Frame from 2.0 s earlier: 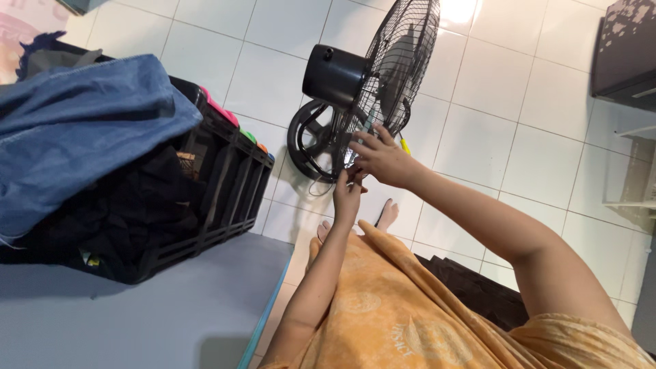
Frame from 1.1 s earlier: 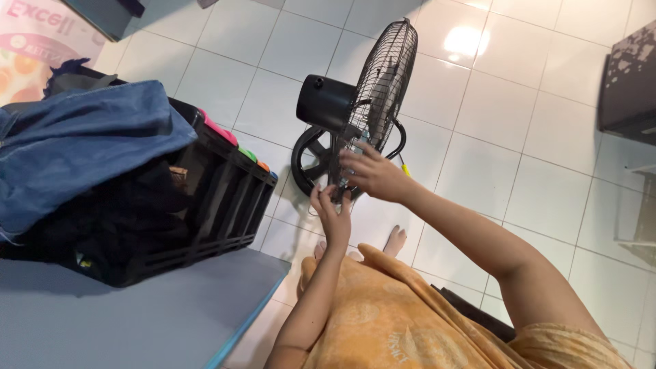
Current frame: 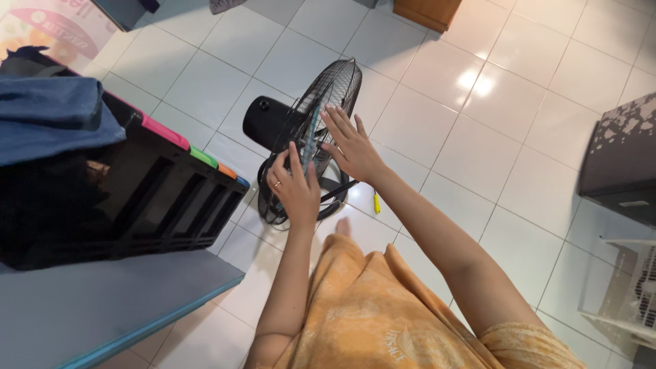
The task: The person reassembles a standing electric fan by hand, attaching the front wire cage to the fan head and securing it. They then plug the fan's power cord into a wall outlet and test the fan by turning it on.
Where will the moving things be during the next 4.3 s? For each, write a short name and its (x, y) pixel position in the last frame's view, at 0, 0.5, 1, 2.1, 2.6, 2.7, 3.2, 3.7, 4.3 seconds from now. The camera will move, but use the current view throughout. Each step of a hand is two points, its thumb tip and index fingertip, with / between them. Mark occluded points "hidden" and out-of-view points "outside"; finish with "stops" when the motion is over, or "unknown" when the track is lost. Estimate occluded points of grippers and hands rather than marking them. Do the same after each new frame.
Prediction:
black wire front fan cage: (320, 138) (322, 149) (314, 161) (342, 151) (338, 151) (337, 152) (327, 169) (315, 183) (333, 166)
left hand: (311, 163)/(292, 144) (327, 131)/(319, 118) (332, 116)/(328, 105) (361, 95)/(357, 88) (361, 97)/(359, 89) (361, 94)/(356, 84) (375, 102)/(370, 84) (368, 133)/(362, 128) (359, 106)/(354, 106)
right hand: (324, 145)/(324, 112) (340, 119)/(337, 88) (356, 92)/(348, 77) (362, 93)/(353, 89) (363, 93)/(358, 92) (363, 88)/(358, 89) (373, 99)/(365, 93) (368, 73)/(368, 70) (373, 69)/(369, 68)

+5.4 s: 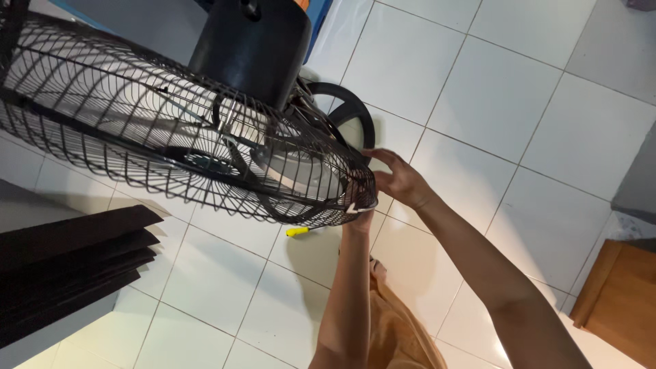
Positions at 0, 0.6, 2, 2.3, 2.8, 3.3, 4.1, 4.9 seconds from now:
black wire front fan cage: (195, 164) (202, 170) (202, 178) (220, 180) (242, 163) (246, 152) (274, 146) (244, 140)
left hand: (348, 180)/(352, 171) (340, 172)/(344, 155) (338, 157)/(338, 142) (345, 165)/(347, 156) (347, 177)/(352, 160) (330, 193)/(340, 163) (289, 206)/(301, 182) (232, 179)/(260, 165)
right hand: (367, 182)/(362, 170) (363, 194)/(333, 138) (354, 180)/(330, 139) (360, 180)/(340, 135) (377, 176)/(366, 138) (393, 181)/(392, 161) (406, 204)/(416, 171) (365, 200)/(379, 167)

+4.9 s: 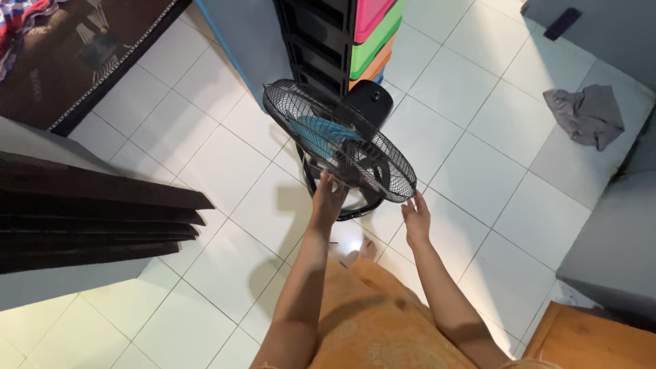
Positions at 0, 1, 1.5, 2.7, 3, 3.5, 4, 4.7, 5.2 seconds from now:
black wire front fan cage: (334, 150) (329, 143) (339, 149) (341, 178) (336, 183) (331, 187) (334, 184) (341, 173) (342, 174)
left hand: (322, 172)/(332, 169) (289, 142)/(304, 146) (292, 132)/(308, 141) (308, 132)/(320, 131) (311, 132)/(322, 130) (316, 135)/(328, 134) (319, 135)/(330, 133) (313, 135)/(324, 132) (313, 133)/(323, 129)
right hand: (405, 207)/(415, 190) (384, 187)/(383, 181) (362, 180)/(355, 172) (359, 164)/(351, 153) (357, 171)/(351, 160) (357, 174)/(351, 162) (356, 169)/(349, 157) (359, 156)/(352, 143) (361, 157)/(354, 143)

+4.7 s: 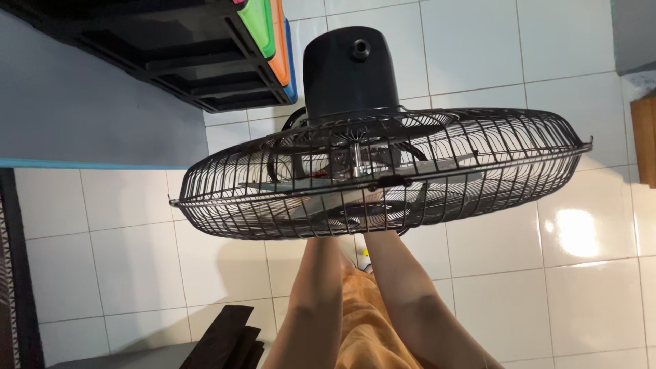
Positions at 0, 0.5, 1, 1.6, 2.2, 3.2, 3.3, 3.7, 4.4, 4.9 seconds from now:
black wire front fan cage: (379, 203) (383, 205) (385, 167) (385, 169) (387, 168) (374, 207) (371, 203) (368, 205) (345, 175) (352, 174)
left hand: (308, 182)/(317, 167) (306, 184)/(314, 167) (361, 287)/(356, 280) (441, 203)/(445, 152) (430, 205)/(436, 161) (333, 243)/(274, 191) (324, 242)/(267, 187) (238, 197)/(234, 174) (234, 157)/(237, 146) (242, 163)/(246, 149)
right hand: (385, 162)/(362, 150) (388, 162)/(364, 148) (392, 153)/(368, 137) (395, 158)/(370, 139) (400, 168)/(373, 144) (435, 204)/(388, 191) (439, 202)/(400, 187) (432, 213)/(404, 179) (260, 200)/(347, 183) (213, 184)/(327, 192)

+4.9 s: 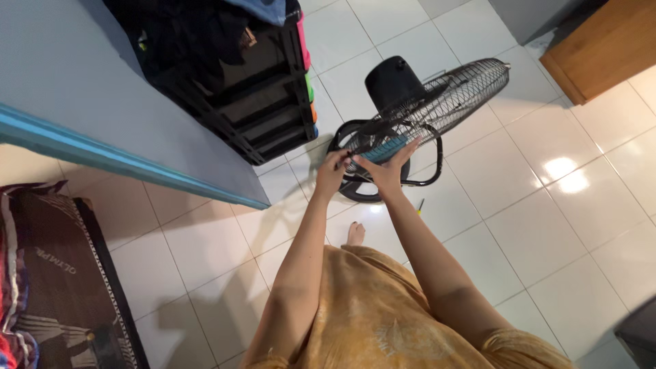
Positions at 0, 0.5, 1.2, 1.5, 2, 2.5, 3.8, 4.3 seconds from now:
black wire front fan cage: (430, 120) (433, 118) (425, 123) (417, 124) (420, 129) (416, 127) (419, 133) (419, 135)
left hand: (348, 161)/(347, 152) (348, 161)/(352, 155) (336, 166)/(347, 160) (334, 167)/(343, 161) (336, 169)/(345, 163) (337, 165)/(345, 160) (335, 165)/(340, 160) (341, 168)/(344, 158)
right hand: (357, 159)/(419, 139) (345, 158)/(417, 143) (338, 151)/(402, 148) (335, 152)/(398, 150) (333, 164)/(384, 149) (340, 161)/(352, 147) (326, 160)/(333, 155) (414, 120)/(439, 105)

